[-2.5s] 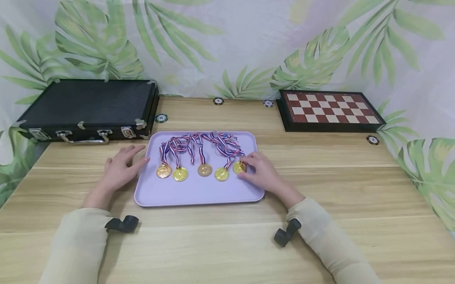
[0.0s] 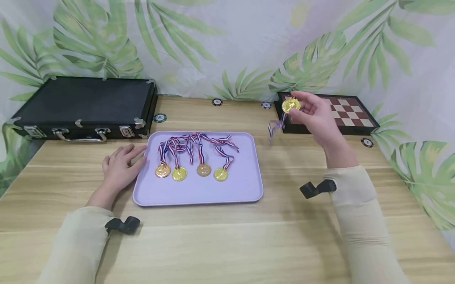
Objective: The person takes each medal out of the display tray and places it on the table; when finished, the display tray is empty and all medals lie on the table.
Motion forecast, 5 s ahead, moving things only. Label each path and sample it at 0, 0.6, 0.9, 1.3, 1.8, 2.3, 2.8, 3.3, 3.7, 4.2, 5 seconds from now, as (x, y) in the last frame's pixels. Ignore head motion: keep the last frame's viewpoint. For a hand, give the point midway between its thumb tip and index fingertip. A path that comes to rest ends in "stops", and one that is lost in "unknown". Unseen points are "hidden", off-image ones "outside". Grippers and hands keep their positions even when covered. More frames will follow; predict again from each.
gold medal with striped ribbon: (291, 105) (268, 166) (268, 170) stops
gold medal with striped ribbon: (220, 174) (220, 174) (220, 174) (220, 174) (220, 174) (223, 174) (241, 165) (311, 130) (309, 128) (291, 166) (283, 170)
right hand: (279, 106) (259, 165) (258, 169) (259, 167) (215, 170) (212, 175) (228, 163) (299, 128) (297, 128) (280, 164) (272, 169)

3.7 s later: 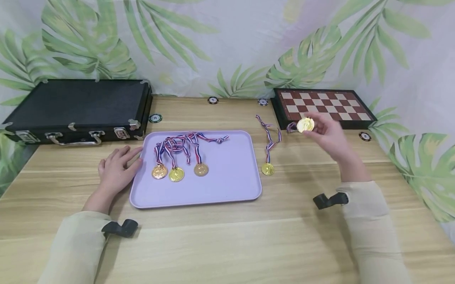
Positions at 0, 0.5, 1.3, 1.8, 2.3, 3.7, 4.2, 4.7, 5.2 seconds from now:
gold medal with striped ribbon: (306, 125) (289, 163) (281, 168) (283, 169) (284, 174) stops
bronze medal with striped ribbon: (201, 170) (201, 170) (201, 170) (201, 170) (201, 170) (201, 175) (208, 175) (270, 140) (358, 106)
right hand: (294, 125) (277, 162) (270, 166) (271, 166) (248, 146) (196, 173) (202, 170) (265, 134) (355, 97)

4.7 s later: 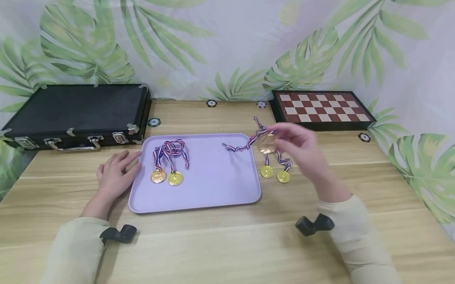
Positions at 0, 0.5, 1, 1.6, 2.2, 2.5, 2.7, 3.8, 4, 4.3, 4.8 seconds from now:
bronze medal with striped ribbon: (267, 144) (355, 108) (322, 130) (301, 170) stops
gold medal with striped ribbon: (176, 178) (176, 178) (176, 178) (176, 178) (176, 178) (176, 178) (176, 178) (173, 179) (174, 180) (177, 191) (227, 173)
right hand: (263, 137) (352, 99) (315, 125) (293, 164) (284, 152) (234, 155) (197, 166) (165, 178) (165, 179) (167, 188) (218, 171)

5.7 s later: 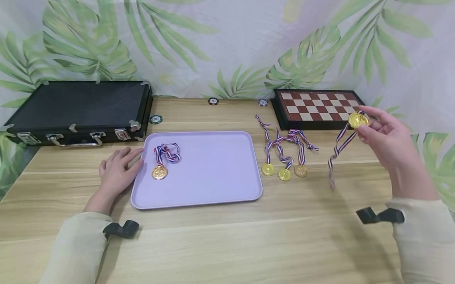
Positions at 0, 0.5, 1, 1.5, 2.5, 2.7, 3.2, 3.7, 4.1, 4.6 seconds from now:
gold medal with striped ribbon: (358, 121) (323, 146) (318, 167) (318, 169) stops
bronze medal with striped ribbon: (159, 172) (159, 172) (159, 172) (159, 172) (159, 172) (159, 172) (160, 169) (163, 170) (167, 176) (192, 181)
right hand: (348, 117) (314, 142) (308, 164) (305, 169) (179, 171) (160, 178) (148, 169) (153, 169) (156, 177) (179, 181)

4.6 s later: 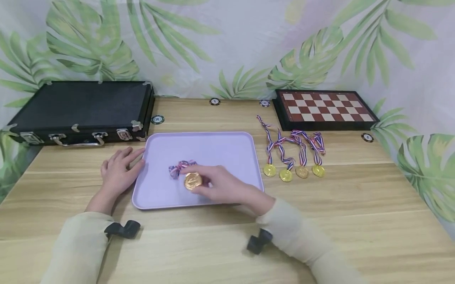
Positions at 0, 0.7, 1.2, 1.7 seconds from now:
bronze medal with striped ribbon: (193, 181) (288, 163) (357, 147) (369, 123)
right hand: (180, 181) (280, 155) (346, 142) (355, 123)

